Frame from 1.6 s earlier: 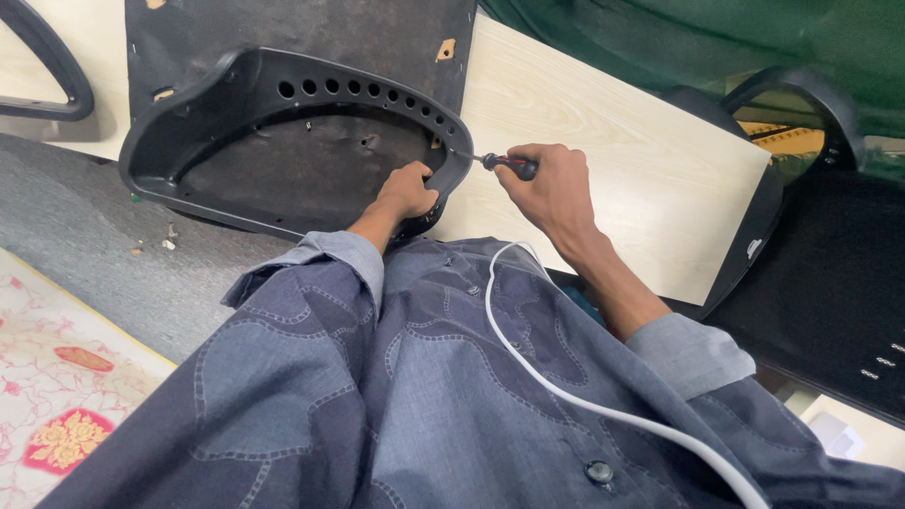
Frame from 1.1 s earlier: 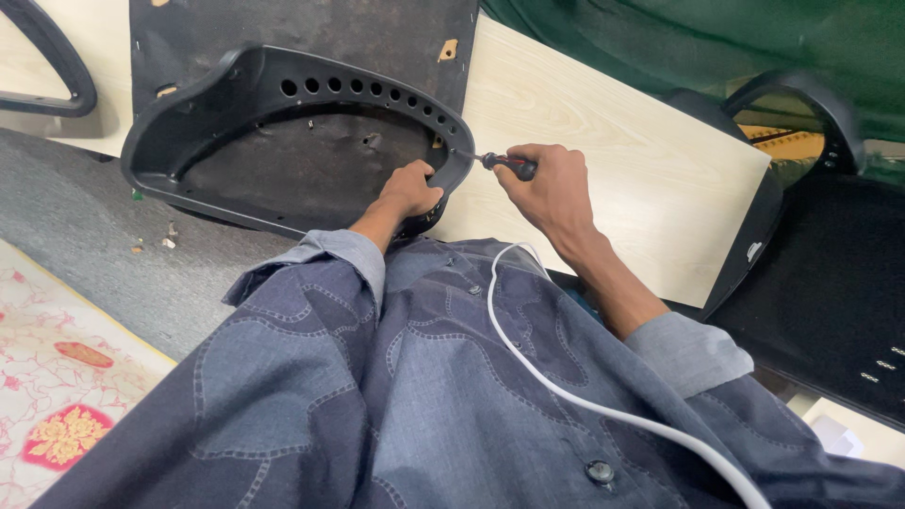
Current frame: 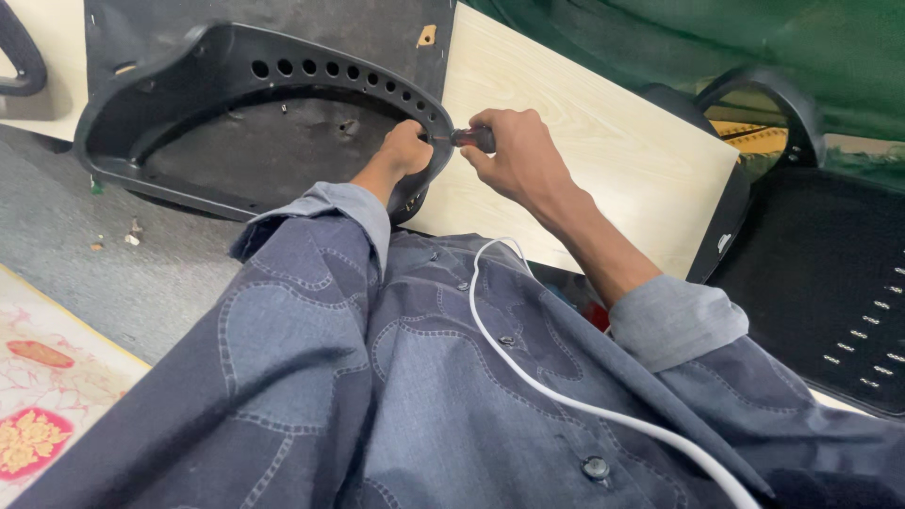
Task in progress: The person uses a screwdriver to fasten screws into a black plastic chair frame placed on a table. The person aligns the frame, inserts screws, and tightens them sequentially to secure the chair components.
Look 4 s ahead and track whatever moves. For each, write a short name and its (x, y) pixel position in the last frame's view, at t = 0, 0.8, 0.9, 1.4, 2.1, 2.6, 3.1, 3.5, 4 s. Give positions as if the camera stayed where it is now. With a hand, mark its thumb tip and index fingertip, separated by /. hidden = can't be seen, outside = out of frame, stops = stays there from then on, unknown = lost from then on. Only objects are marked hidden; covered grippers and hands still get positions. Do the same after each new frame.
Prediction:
black plastic chair armrest: (263, 82) (248, 73) (247, 73) (250, 73) (255, 74) (250, 76) (258, 72) (268, 68) (268, 64)
dark-handled screwdriver: (467, 137) (449, 129) (447, 125) (451, 123) (455, 118) (446, 129) (455, 122) (447, 119) (447, 123)
left hand: (428, 148)/(429, 132) (422, 144)/(418, 135) (420, 146)/(416, 134) (422, 147)/(417, 134) (423, 148)/(419, 137) (426, 148)/(418, 140) (433, 155)/(422, 143) (448, 180)/(442, 166) (443, 167)/(417, 144)
right hand: (464, 146)/(469, 125) (451, 142)/(442, 120) (443, 136)/(448, 120) (426, 118)/(457, 99) (438, 117)/(465, 119) (446, 138)/(447, 126) (458, 135)/(456, 115) (437, 129)/(465, 124) (452, 141)/(450, 121)

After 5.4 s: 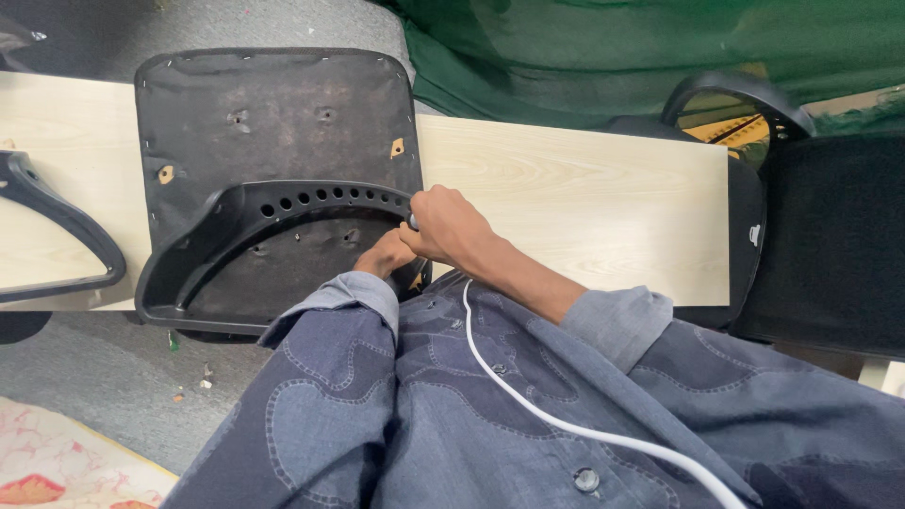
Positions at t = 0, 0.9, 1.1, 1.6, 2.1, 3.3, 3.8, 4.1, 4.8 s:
dark-handled screwdriver: (413, 222) (418, 207) (414, 216) (419, 222) (414, 228) (413, 195) (417, 227) (408, 207) (416, 220)
right hand: (405, 226)/(431, 222) (407, 216)/(422, 202) (420, 224)/(408, 209) (410, 217)/(432, 208) (430, 238)/(430, 227) (397, 214)/(409, 196) (420, 245)/(420, 224) (397, 221)/(421, 201) (424, 230)/(429, 214)

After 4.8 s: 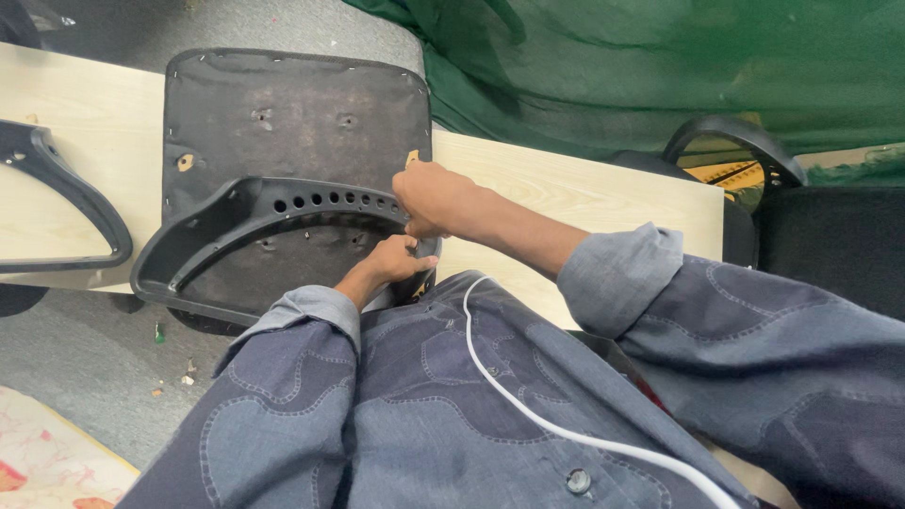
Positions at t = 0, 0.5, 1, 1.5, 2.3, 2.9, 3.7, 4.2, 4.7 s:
left hand: (435, 263)/(414, 247) (434, 261)/(411, 242) (433, 261)/(411, 245) (434, 259)/(412, 243) (434, 259)/(411, 243) (433, 259)/(411, 240) (431, 258)/(409, 241) (432, 255)/(427, 233) (431, 253)/(412, 234)

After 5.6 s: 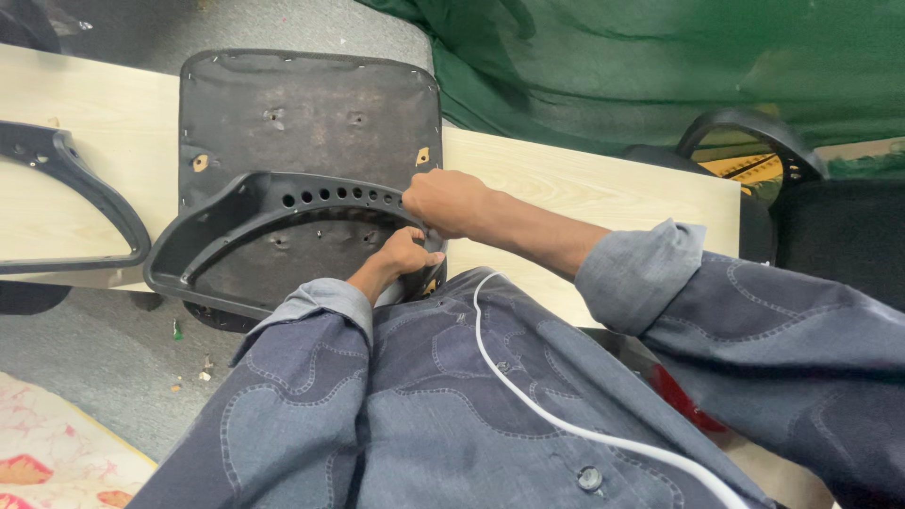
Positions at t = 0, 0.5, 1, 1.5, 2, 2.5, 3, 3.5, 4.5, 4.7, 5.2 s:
left hand: (441, 259)/(420, 237) (441, 259)/(425, 236) (441, 259)/(422, 239) (440, 259)/(423, 241) (441, 258)/(431, 235) (441, 259)/(429, 238) (438, 259)/(420, 238) (440, 258)/(425, 241) (439, 261)/(419, 239) (442, 261)/(444, 238) (438, 259)/(424, 243)
right hand: (442, 221)/(436, 215) (420, 228)/(436, 217) (423, 235)/(436, 215) (433, 227)/(428, 222) (422, 226)/(437, 218) (422, 230)/(441, 221) (436, 224)/(429, 215) (423, 235)/(437, 214) stops

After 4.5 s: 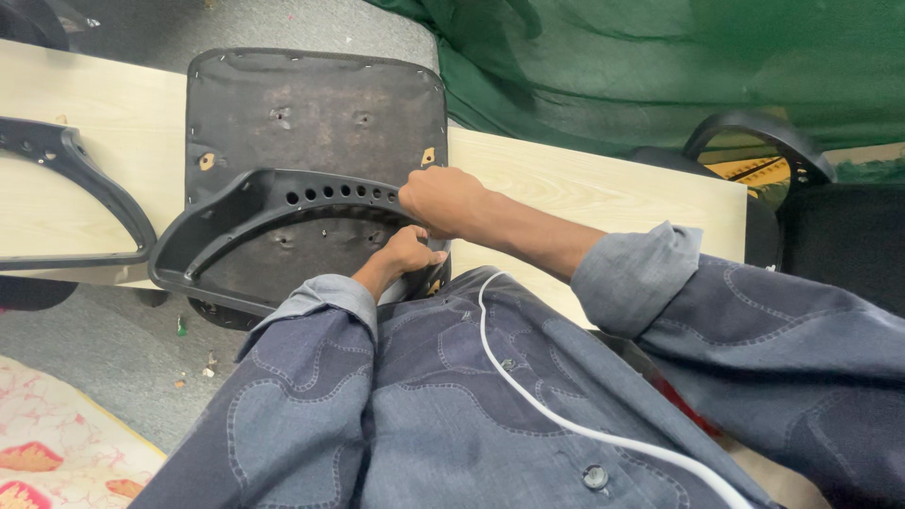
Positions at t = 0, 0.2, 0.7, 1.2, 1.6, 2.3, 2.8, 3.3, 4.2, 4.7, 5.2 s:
left hand: (442, 258)/(423, 236) (446, 258)/(448, 235) (442, 256)/(427, 240) (443, 256)/(434, 236) (441, 256)/(425, 238) (442, 255)/(427, 240) (440, 257)/(428, 241) (440, 259)/(435, 240) (439, 258)/(421, 237) (440, 256)/(440, 235) (439, 256)/(422, 237)

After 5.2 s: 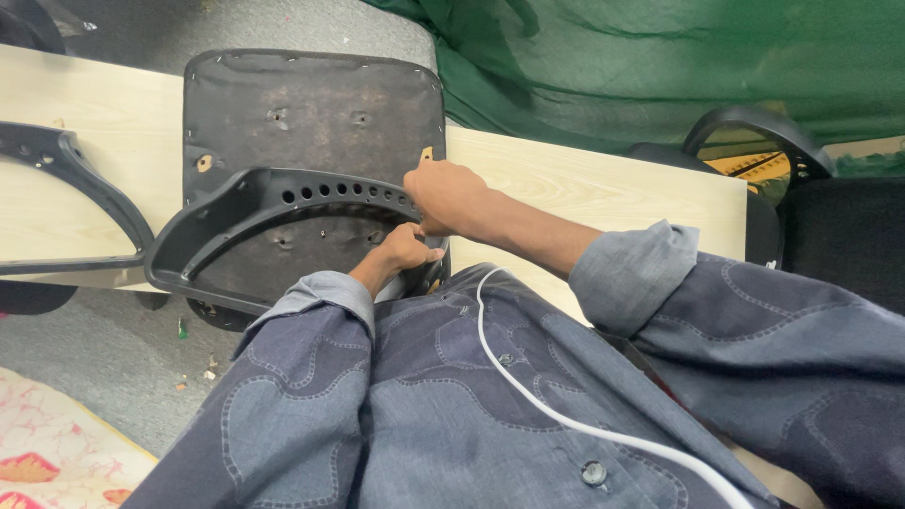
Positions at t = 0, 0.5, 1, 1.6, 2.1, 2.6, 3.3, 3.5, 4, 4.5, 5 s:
left hand: (441, 254)/(424, 235) (441, 254)/(423, 235) (442, 257)/(419, 232) (443, 256)/(448, 234) (442, 255)/(424, 235) stops
right hand: (427, 227)/(432, 205) (440, 218)/(433, 210) (419, 223)/(434, 205) (430, 224)/(432, 210) (441, 220)/(434, 207) (425, 229)/(437, 205) (428, 224)/(441, 202) (441, 216)/(429, 215) (426, 224)/(437, 201) (427, 225)/(445, 220) (444, 218)/(437, 216)

